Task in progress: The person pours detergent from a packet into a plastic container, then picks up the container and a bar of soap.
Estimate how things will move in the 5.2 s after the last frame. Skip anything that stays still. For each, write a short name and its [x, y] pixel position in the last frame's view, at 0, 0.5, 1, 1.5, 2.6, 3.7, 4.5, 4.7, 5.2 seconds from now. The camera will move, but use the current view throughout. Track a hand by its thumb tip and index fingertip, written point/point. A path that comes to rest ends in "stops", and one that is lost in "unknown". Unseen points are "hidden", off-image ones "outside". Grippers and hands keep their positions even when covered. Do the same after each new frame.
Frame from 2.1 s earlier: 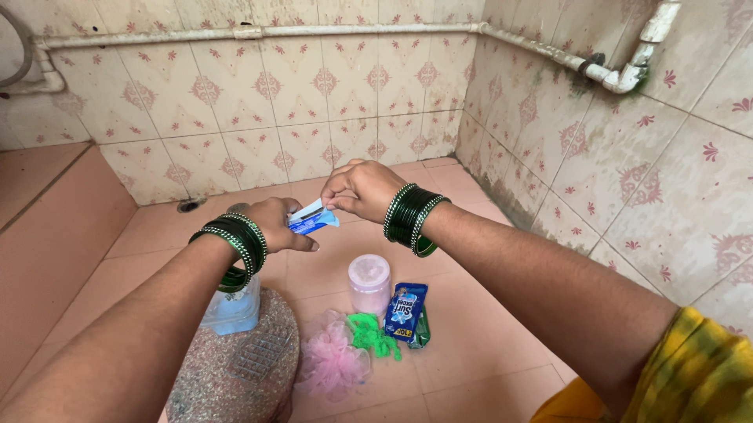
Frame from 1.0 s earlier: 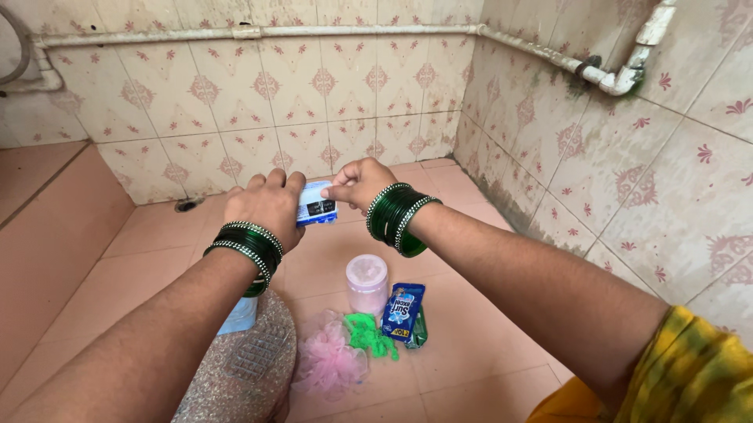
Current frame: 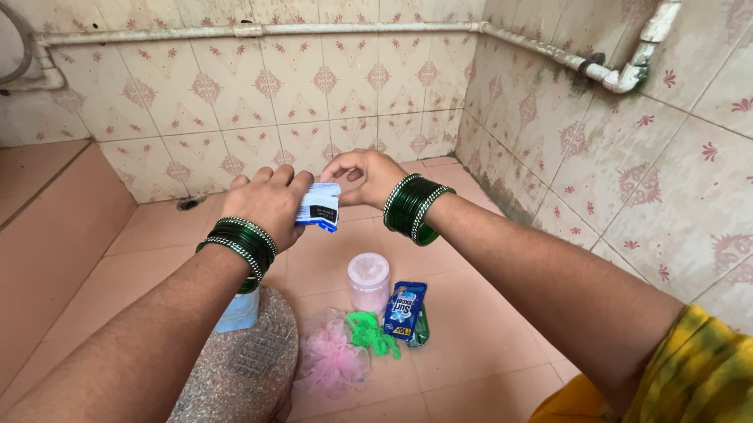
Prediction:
blue and white soap wrapper: [316, 206] [321, 208] [324, 205] [311, 191] [301, 170] [284, 165] [288, 146] [305, 142] [295, 145]
light blue soap bar: hidden hidden hidden hidden hidden [328, 157] [335, 136] [351, 133] [344, 143]
left hand: [297, 227]/[304, 184] [303, 231]/[313, 186] [306, 224]/[314, 186] [294, 214]/[297, 172] [255, 157]/[259, 165] [242, 164]/[250, 170] [236, 146]/[245, 146] [256, 140]/[271, 138] [243, 130]/[252, 131]
right hand: [337, 202]/[327, 181] [331, 183]/[330, 180] [338, 177]/[337, 167] [327, 181]/[331, 184] [338, 168]/[333, 173] [344, 171]/[335, 162] [350, 158]/[339, 158] [337, 160]/[329, 155] [359, 145]/[347, 152]

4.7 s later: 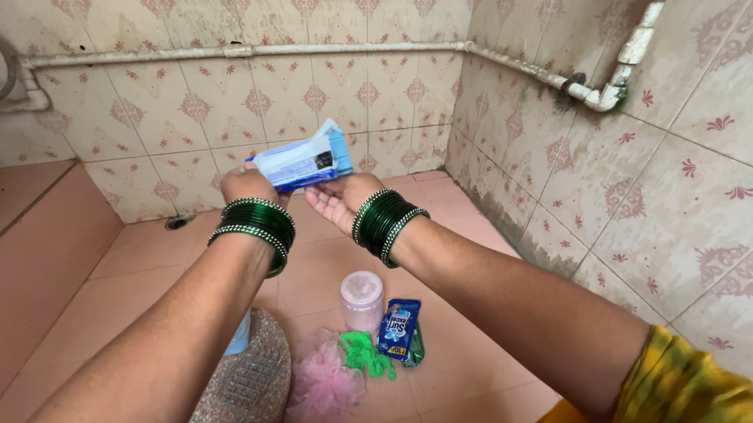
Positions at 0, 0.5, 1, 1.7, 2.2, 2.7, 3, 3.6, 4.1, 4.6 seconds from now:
blue and white soap wrapper: [295, 162] [285, 164] [287, 181] [293, 198] [283, 209] [283, 196] [294, 196] stops
light blue soap bar: [340, 153] [333, 162] hidden hidden [317, 226] [336, 200] [340, 199] [333, 200] stops
left hand: [246, 161]/[261, 158] [234, 151]/[242, 152] [231, 154]/[233, 166] [246, 151]/[250, 179] [253, 159]/[241, 172] [233, 152]/[252, 184] [270, 168]/[275, 197] [256, 170]/[251, 192] [258, 168]/[261, 201] [256, 173]/[257, 196]
right hand: [327, 179]/[319, 174] [348, 164]/[336, 171] [332, 169]/[328, 178] [330, 186]/[325, 189] [314, 204]/[312, 200] [328, 175]/[325, 180] [332, 175]/[331, 178] stops

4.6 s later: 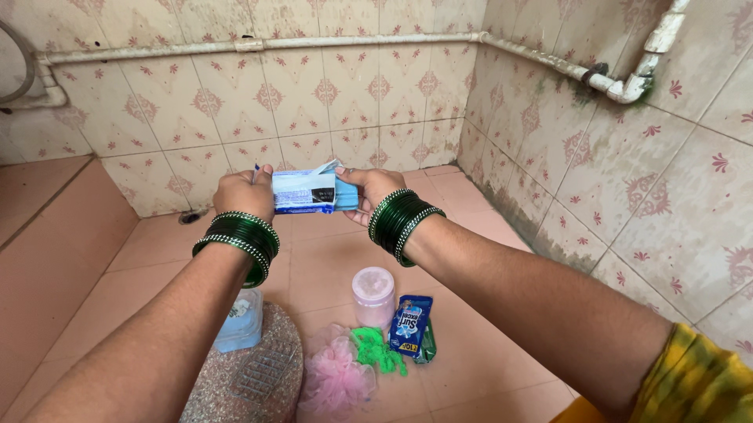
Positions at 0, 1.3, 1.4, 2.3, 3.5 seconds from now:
blue and white soap wrapper: [300, 190] [285, 173] [281, 167] [287, 174] [257, 167]
light blue soap bar: [345, 193] [324, 186] [317, 187] [331, 185] [308, 176]
left hand: [267, 166]/[268, 190] [241, 155]/[257, 165] [222, 135]/[249, 155] [269, 137]/[275, 162] [227, 148]/[217, 151]
right hand: [340, 171]/[343, 176] [334, 188]/[330, 162] [329, 194]/[325, 170] [327, 177]/[335, 193] [325, 164]/[335, 171]

